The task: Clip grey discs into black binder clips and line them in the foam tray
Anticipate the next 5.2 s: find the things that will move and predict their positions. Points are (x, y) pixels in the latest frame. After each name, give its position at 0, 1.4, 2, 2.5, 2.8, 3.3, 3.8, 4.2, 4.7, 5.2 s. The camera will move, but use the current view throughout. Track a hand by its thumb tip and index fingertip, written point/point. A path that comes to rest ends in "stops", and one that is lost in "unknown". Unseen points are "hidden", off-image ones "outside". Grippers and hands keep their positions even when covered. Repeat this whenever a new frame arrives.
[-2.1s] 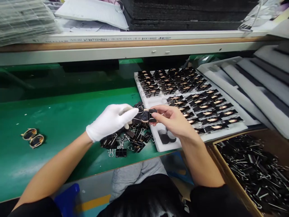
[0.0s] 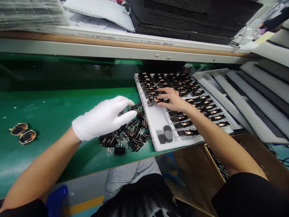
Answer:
watch case clamped with black binder clips: (162, 99) (156, 103) stops
rose-gold watch case: (28, 137) hidden (29, 140) (42, 133) (71, 122) (81, 110) (135, 107) (133, 107) (138, 108) (137, 117)
grey disc: (167, 130) (167, 130) (159, 129) (150, 128) (130, 133) (130, 114) (136, 106) (134, 107) (139, 108) (137, 118)
left hand: (136, 113)/(134, 107) (41, 102)/(31, 91) (43, 138)/(18, 129) (52, 136)/(38, 125) (71, 134)/(62, 118) (89, 112)/(83, 100) (136, 114)/(144, 96) (134, 109)/(136, 104) (122, 123)/(106, 124) (132, 107)/(114, 115)
right hand: (157, 103)/(156, 101) (167, 102)/(162, 102) unknown

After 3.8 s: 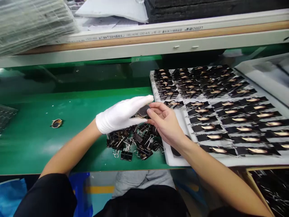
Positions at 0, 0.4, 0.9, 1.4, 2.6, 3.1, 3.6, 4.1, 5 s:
rose-gold watch case: (143, 112) (141, 111) (148, 113) (144, 124) (153, 105) (164, 102) (160, 105) (145, 123) (157, 121)
grey disc: (144, 111) (142, 112) (147, 114) (143, 126) (155, 105) (151, 112) (147, 118) (143, 125) (156, 122)
black binder clip: hidden hidden hidden (140, 109) (150, 110) (166, 110) (162, 112) hidden hidden
black binder clip: hidden hidden hidden hidden hidden hidden hidden (144, 112) (148, 120)
left hand: (145, 120)/(154, 99) (142, 114)/(146, 108) (130, 126)/(113, 127) (139, 112)/(118, 120) (143, 117)/(131, 124) (139, 126)/(130, 124) (140, 132)/(135, 132) (136, 105)/(128, 113) (140, 121)/(124, 126)
right hand: (145, 110)/(148, 107) (141, 115)/(144, 109) (146, 113)/(149, 110) (142, 124)/(143, 120) (154, 105)/(156, 106) (166, 96)/(162, 103) (160, 100)/(160, 104) (142, 124)/(141, 120) (150, 124)/(149, 117)

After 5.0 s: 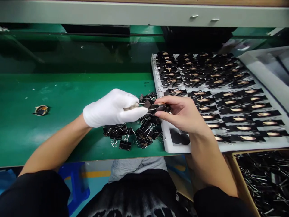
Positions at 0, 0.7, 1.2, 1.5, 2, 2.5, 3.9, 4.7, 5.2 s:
rose-gold watch case: (161, 108) (154, 114) (168, 107) (157, 121) (164, 114) (158, 112) (176, 99) stops
rose-gold watch case: (42, 110) (42, 110) (42, 110) (42, 110) (42, 110) (42, 110) (42, 110) (57, 110) (128, 93)
grey disc: (162, 109) (154, 114) (168, 108) (165, 110) (161, 112) (157, 114) hidden hidden hidden
grey disc: hidden hidden (185, 132) (185, 132) (185, 132) (185, 132) (185, 132) (181, 139) hidden
black binder clip: hidden (161, 123) (168, 116) (162, 130) (170, 124) (168, 114) (182, 100) stops
black binder clip: (151, 107) (146, 106) (168, 98) (164, 104) (158, 114) (150, 109) (168, 99) stops
left hand: (143, 109)/(124, 113) (147, 94)/(129, 112) (145, 86)/(146, 99) (153, 116)/(129, 119) (155, 108)/(134, 117) (156, 104)/(148, 109) (94, 69)/(99, 62) (65, 109)/(54, 101) (132, 104)/(130, 77)
right hand: (153, 112)/(153, 104) (172, 111)/(155, 96) (162, 111)/(161, 93) (152, 133)/(148, 119) (159, 125)/(153, 107) (163, 123)/(158, 111) (182, 114)/(180, 109) (179, 131)/(174, 135) (171, 102)/(166, 104)

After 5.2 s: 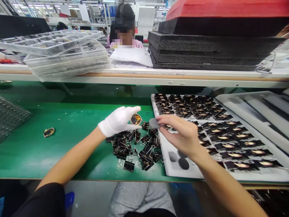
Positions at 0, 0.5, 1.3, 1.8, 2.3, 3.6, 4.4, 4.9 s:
rose-gold watch case: (136, 119) (142, 125) (145, 125) (152, 121) (148, 127) (151, 125) (152, 123) (147, 130)
grey disc: (154, 123) (141, 121) (143, 125) (150, 121) (145, 126) hidden (151, 123) (144, 129)
black binder clip: hidden hidden hidden hidden (143, 122) (147, 124) (156, 121) (155, 126)
black binder clip: hidden hidden hidden hidden hidden hidden (139, 132) (145, 122)
left hand: (138, 127)/(138, 109) (145, 132)/(149, 116) (147, 126)/(137, 131) (139, 140)/(135, 137) (142, 116)/(137, 125) (145, 126)/(130, 130) (140, 134)/(132, 132) (143, 114)/(139, 126)
right hand: (163, 126)/(159, 126) (151, 130)/(143, 128) (146, 127)/(146, 124) (155, 120)/(153, 119) (151, 125)/(148, 125) (151, 125)/(150, 123) (154, 125)/(154, 121) (147, 133)/(147, 127)

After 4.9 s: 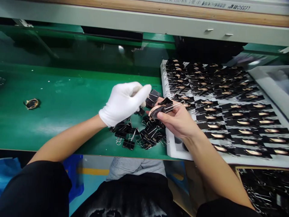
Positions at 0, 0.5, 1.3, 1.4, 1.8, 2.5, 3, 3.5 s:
rose-gold watch case: (156, 112) (156, 114) (168, 98) (169, 97) (171, 98) (164, 106) (189, 115) (185, 113)
grey disc: (157, 113) (156, 117) (169, 99) (169, 99) (171, 99) (164, 107) hidden hidden
black binder clip: (167, 105) (166, 110) (178, 96) (178, 96) (182, 98) (175, 107) (199, 116) (196, 116)
black binder clip: (152, 98) (154, 101) (159, 98) (159, 99) (161, 99) (154, 102) (179, 117) (177, 113)
left hand: (151, 87)/(142, 103) (154, 107)/(129, 107) (155, 104)/(136, 112) (155, 104)/(136, 112) (155, 102)/(144, 111) (156, 105)/(148, 108) (151, 97)/(152, 97) (152, 101)/(153, 102)
right hand: (155, 114)/(154, 105) (153, 122)/(155, 109) (166, 97)/(165, 98) (165, 97)/(166, 98) (166, 99)/(167, 96) (173, 109)/(167, 95) (190, 116)/(188, 114) (186, 114)/(184, 112)

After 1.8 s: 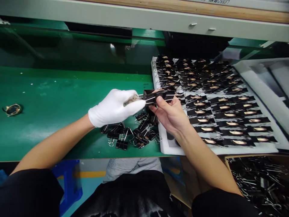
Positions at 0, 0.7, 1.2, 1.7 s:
rose-gold watch case: (159, 95) (152, 104) (179, 112) (176, 109)
grey disc: (160, 96) (152, 105) hidden hidden
black binder clip: (169, 95) (163, 104) (189, 112) (186, 112)
black binder clip: (149, 97) (143, 101) (170, 114) (168, 110)
left hand: (144, 100)/(134, 110) (144, 104)/(138, 107) (139, 96)/(142, 96) (140, 100)/(142, 100)
right hand: (154, 97)/(157, 94) (161, 107)/(155, 93) (180, 112)/(179, 111) (177, 111)/(175, 109)

